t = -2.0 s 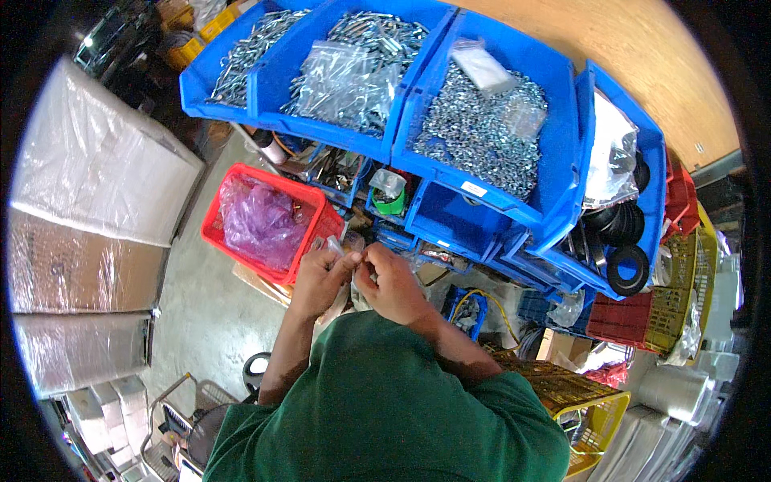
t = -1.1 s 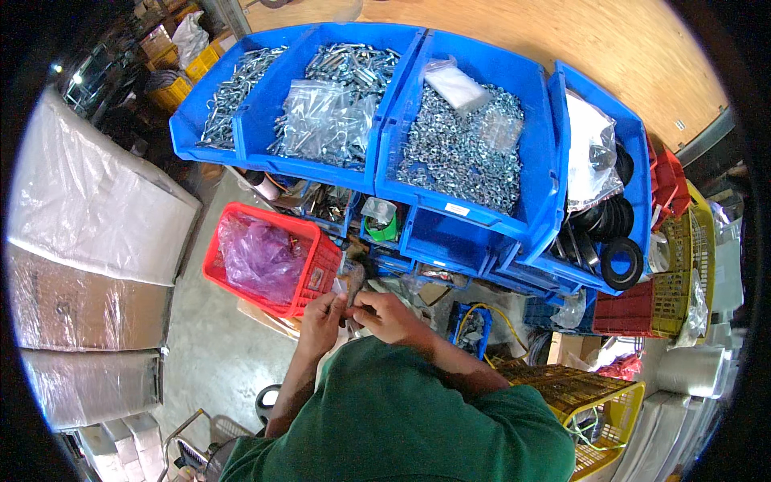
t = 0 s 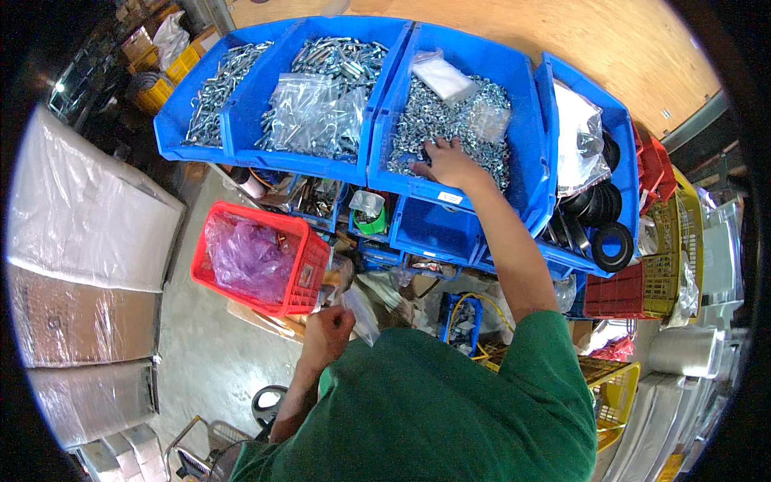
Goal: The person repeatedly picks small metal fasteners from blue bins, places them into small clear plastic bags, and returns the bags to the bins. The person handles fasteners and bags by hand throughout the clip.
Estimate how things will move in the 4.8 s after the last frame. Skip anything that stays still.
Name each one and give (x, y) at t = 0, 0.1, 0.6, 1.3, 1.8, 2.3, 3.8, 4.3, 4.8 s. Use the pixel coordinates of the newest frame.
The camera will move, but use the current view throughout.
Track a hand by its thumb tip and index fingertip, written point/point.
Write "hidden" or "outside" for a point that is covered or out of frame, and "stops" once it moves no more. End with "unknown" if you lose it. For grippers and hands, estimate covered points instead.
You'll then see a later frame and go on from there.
small clear zip bag: (359, 315) (358, 314) (352, 311) (359, 297) (358, 302) (348, 304) (363, 317) (356, 315) (336, 329)
handful of small metal nuts: hidden hidden (439, 161) (438, 202) (389, 319) (384, 321) (393, 340) (405, 338) (433, 312)
left hand: (349, 311)/(341, 322) (348, 313)/(340, 324) (341, 307)/(337, 322) (352, 292)/(345, 304) (359, 309)/(351, 311) (361, 315)/(352, 317) (364, 328)/(358, 329) (366, 331)/(361, 334) (314, 328)/(326, 327)
right hand: (421, 159)/(433, 143) (422, 168)/(433, 152) (434, 165)/(432, 157) (434, 171)/(427, 185) (362, 300)/(360, 306) (370, 301)/(360, 306) (376, 333)/(368, 321) (384, 329)/(375, 322) (407, 283)/(388, 286)

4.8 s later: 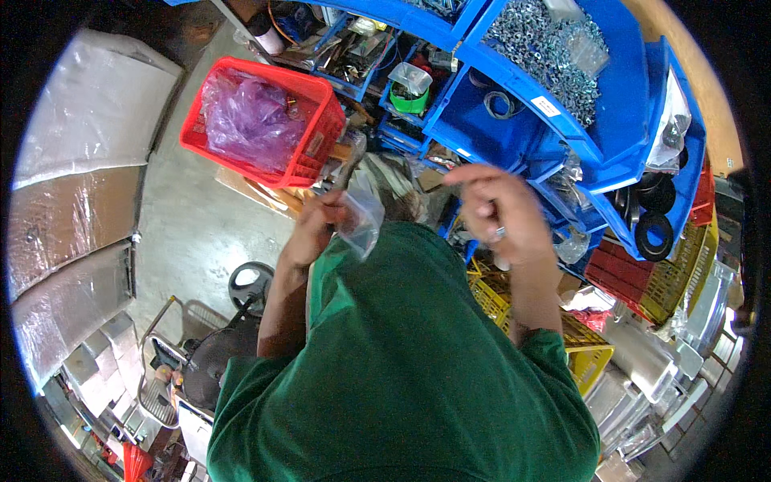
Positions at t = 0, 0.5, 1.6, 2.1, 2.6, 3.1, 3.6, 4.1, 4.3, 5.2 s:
small clear zip bag: (359, 217) (231, 110) outside outside outside outside (307, 122) (274, 157) (230, 167) (212, 196)
handful of small metal nuts: (499, 230) (299, 130) (460, 25) (435, 11) (422, 5) (373, 81) hidden hidden hidden hidden
left hand: (332, 212)/(346, 211) (157, 107)/(156, 100) (421, 31)/outside (435, 40)/(416, 6) outside/(414, 8) outside (239, 113)/(253, 112) (230, 186)/(232, 181) (212, 191)/(214, 196) (208, 248)/(211, 249)
right hand: (477, 185)/(450, 180) (579, 50)/(580, 43) (507, 13)/outside (471, 14)/outside (490, 2)/outside (427, 64)/(406, 62) (381, 97)/(373, 104) (318, 108)/(314, 112) (262, 81)/(264, 76) outside

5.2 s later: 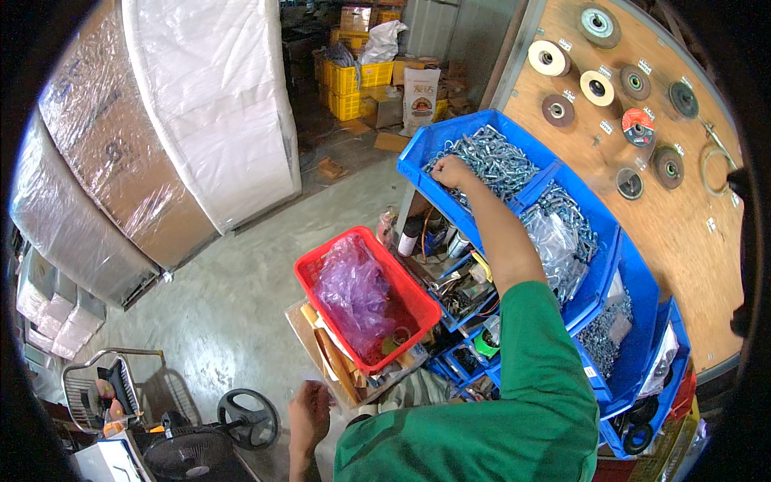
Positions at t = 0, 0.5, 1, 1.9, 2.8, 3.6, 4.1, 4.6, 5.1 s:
small clear zip bag: (375, 364) (348, 363) (381, 346) (448, 387) (420, 393) (414, 379) (441, 364) (459, 367) (472, 373)
bunch of metal hook bolts: (436, 170) (467, 159) (455, 253) (452, 373) hidden hidden hidden hidden hidden
bunch of straight metal bolts: hidden hidden hidden hidden hidden (514, 214) (527, 243) (473, 351) (473, 369)
left hand: (322, 390)/(321, 391) (340, 373)/(341, 374) (377, 347)/(374, 343) (431, 377)/(427, 364) (405, 391)/(407, 379) (402, 377)/(404, 365) (426, 361)/(430, 346) (439, 357)/(440, 333) (451, 361)/(457, 340)
right hand: (430, 170)/(431, 174) (465, 151)/(466, 150) (484, 246)/(473, 237) (462, 372)/(451, 363) (510, 230)/(516, 224) (514, 216)/(518, 216) (539, 242)/(534, 232) (482, 362)/(482, 345) (474, 376)/(472, 356)

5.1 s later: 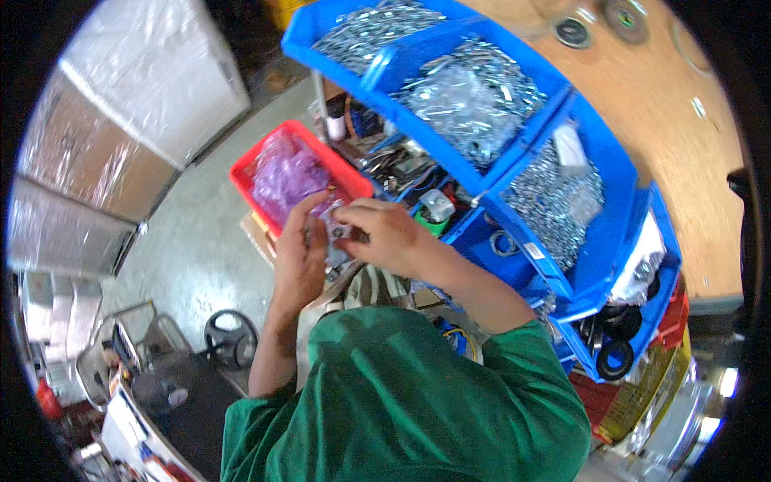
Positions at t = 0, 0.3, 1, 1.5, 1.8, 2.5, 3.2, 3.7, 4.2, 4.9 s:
small clear zip bag: (335, 235) (365, 175) (453, 81) (463, 101) (463, 101) hidden hidden hidden hidden hidden
small clear zip bag: (583, 199) (583, 199) (575, 195) (578, 195) (576, 211) (476, 252) (378, 238) (354, 235) (344, 244) (353, 262)
left hand: (320, 224)/(324, 199) (331, 145)/(342, 122) (440, 50)/(436, 50) (450, 89)/(433, 54) (498, 174)/(493, 161) (462, 245)/(457, 246) (402, 250)/(402, 259) (375, 251)/(377, 265) (363, 258)/(363, 273) (361, 271)/(360, 284)
right hand: (342, 239)/(339, 215) (486, 192)/(490, 178) (568, 199)/(571, 199) (584, 198)/(585, 196) (581, 210)/(583, 205) (486, 250)/(483, 234) (407, 264)/(411, 251) (381, 266)/(386, 266) (367, 261)/(369, 265) (366, 260)/(371, 261)

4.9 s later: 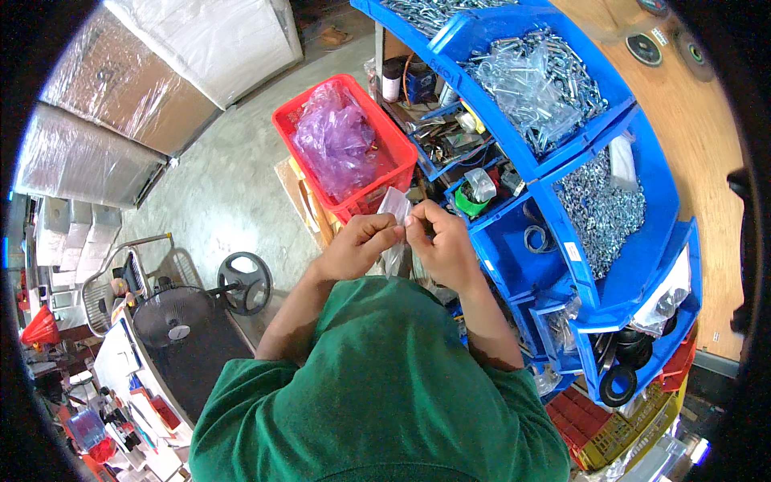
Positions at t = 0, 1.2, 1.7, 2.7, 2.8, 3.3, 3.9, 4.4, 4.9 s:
small clear zip bag: (393, 219) (288, 204) (295, 194) (318, 189) (322, 188) (329, 203) (327, 191) (359, 135) (366, 147)
bunch of metal hook bolts: hidden (412, 16) (419, 18) outside outside outside outside (394, 72) (385, 112)
left hand: (398, 231)/(394, 245) (284, 209)/(283, 217) (287, 199)/(288, 208) (309, 196)/(308, 205) (314, 194)/(311, 204) (319, 205)/(320, 216) (319, 192)/(318, 204) (362, 138)/(353, 130) (383, 158)/(365, 140)
right hand: (407, 221)/(411, 223) (419, 29)/(411, 15) (414, 26)/(412, 27) outside outside outside outside (403, 28)/(389, 36) (395, 66)/(378, 73)

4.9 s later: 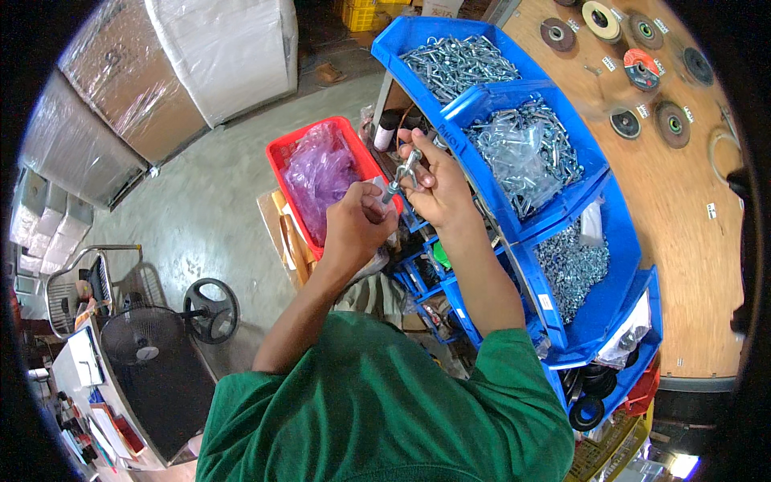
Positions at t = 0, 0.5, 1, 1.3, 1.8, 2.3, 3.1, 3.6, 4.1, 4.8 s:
small clear zip bag: (378, 201) (392, 223) (405, 241) (405, 240) (394, 273) (405, 267) (410, 276) (393, 283) (404, 268) (414, 276)
bunch of metal hook bolts: (404, 174) (418, 204) (425, 221) (428, 226) (415, 242) hidden hidden hidden hidden hidden
bunch of straight metal bolts: hidden hidden hidden hidden hidden hidden hidden hidden (502, 217) (433, 258)
left hand: (393, 214)/(378, 195) (401, 236)/(391, 212) (409, 249)/(406, 223) (405, 247)/(403, 227) (398, 243)/(403, 222) (403, 253)/(404, 233) (403, 277)/(409, 259) (391, 271)/(397, 253) (395, 264)/(399, 247) (412, 262)/(427, 238)
right hand: (420, 132)/(403, 135) (439, 164)/(424, 162) (447, 187)/(433, 185) (447, 198)/(435, 194) (418, 231)/(414, 209) (458, 241)/(461, 219) (512, 207)/(511, 201) (512, 196)/(515, 193) (517, 213)/(511, 211) (440, 263)/(444, 256)

